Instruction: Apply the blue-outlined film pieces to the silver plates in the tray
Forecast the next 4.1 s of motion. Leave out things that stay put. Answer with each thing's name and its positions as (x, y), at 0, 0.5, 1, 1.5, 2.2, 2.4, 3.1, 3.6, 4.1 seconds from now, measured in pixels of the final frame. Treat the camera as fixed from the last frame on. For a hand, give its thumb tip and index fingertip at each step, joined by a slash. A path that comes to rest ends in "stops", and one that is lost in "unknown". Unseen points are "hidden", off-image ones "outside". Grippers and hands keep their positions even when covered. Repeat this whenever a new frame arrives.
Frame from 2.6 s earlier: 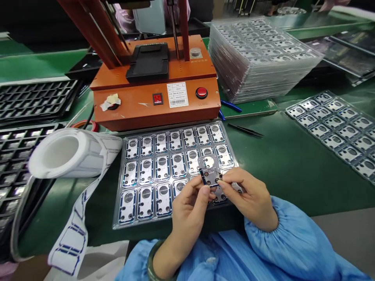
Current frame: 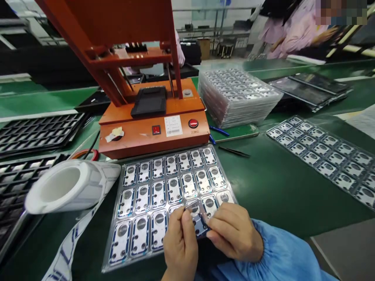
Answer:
silver plate with blue-outlined film: (197, 218) (197, 218) (197, 218) (206, 232) (212, 238) (212, 239) (203, 226) (194, 217) (214, 201)
left hand: (187, 216)/(192, 211) (186, 212)/(190, 211) (186, 212)/(190, 211) (194, 219)/(200, 227) (201, 219)/(205, 233) (200, 218)/(204, 232) (192, 211)/(195, 221) (181, 210)/(187, 213) (181, 210)/(188, 208)
right hand: (212, 235)/(206, 229) (221, 246)/(209, 224) (206, 224)/(209, 229) (208, 213)/(213, 223) (203, 214)/(213, 224) (203, 214)/(213, 225) (204, 215)/(213, 225) (209, 235)/(220, 238) (222, 211)/(232, 227)

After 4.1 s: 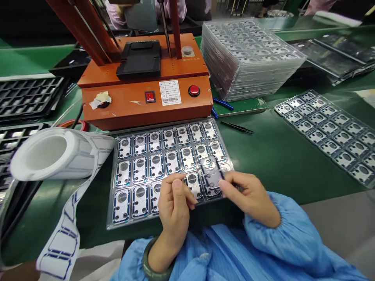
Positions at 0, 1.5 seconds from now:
silver plate with blue-outlined film: (212, 174) (236, 177)
left hand: (178, 180)/(185, 179) (103, 210)/(108, 204)
right hand: (219, 182)/(229, 197) (232, 165)/(226, 156)

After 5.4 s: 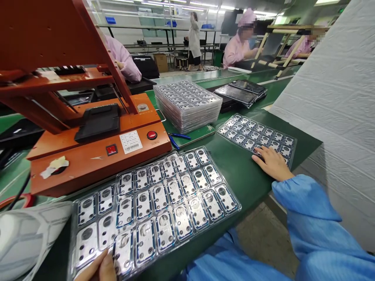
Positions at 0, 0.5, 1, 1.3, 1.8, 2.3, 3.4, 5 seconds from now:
silver plate with blue-outlined film: (226, 197) (226, 197) (246, 193) (286, 189) (294, 172) (283, 170) stops
clear tray of blue-outlined plates: hidden hidden (199, 191) (243, 172) (264, 149) (260, 145) (256, 145) (258, 143)
right hand: (254, 156)/(255, 150) (227, 162)/(223, 167) (236, 162)/(235, 160) (278, 157)/(279, 155) (299, 150)/(299, 148) (296, 152)/(293, 151) (292, 146)/(295, 147) (298, 140)/(303, 137)

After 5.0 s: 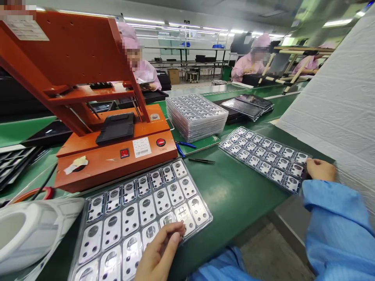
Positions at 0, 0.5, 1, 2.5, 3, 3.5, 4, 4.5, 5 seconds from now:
clear tray of blue-outlined plates: (264, 156) (243, 149) stops
left hand: (177, 234)/(182, 228) (179, 235)/(182, 228) (178, 234)/(180, 229) (139, 274)/(135, 242) outside outside outside outside unknown
right hand: (306, 156)/(312, 153) (260, 172)/(259, 172) (259, 173)/(257, 173) (186, 214)/(182, 203) (193, 206)/(186, 202) (169, 229)/(163, 222) (145, 247)/(141, 244) outside outside

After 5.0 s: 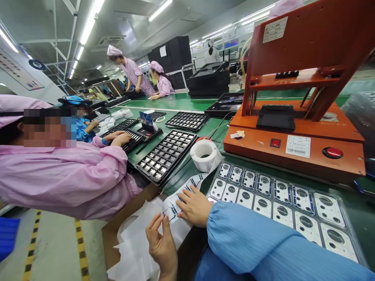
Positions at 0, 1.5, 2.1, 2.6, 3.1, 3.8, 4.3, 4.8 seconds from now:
white backing strip of film pieces: (179, 199) (192, 191) stops
blue-outlined film piece: (172, 212) (315, 204) (323, 206) (330, 211) (341, 204) (333, 204) stops
left hand: (167, 218)/(163, 218) (299, 194)/(300, 192) (311, 201)/(303, 203) (324, 209)/(311, 213) (334, 200)/(325, 204) (321, 202)/(318, 208) stops
right hand: (176, 217)/(178, 203) (323, 215)/(329, 225) (337, 215)/(344, 224) (346, 218)/(351, 229) (350, 210)/(353, 216) (341, 209)/(346, 218) (339, 210)/(344, 218) (342, 211)/(347, 219)

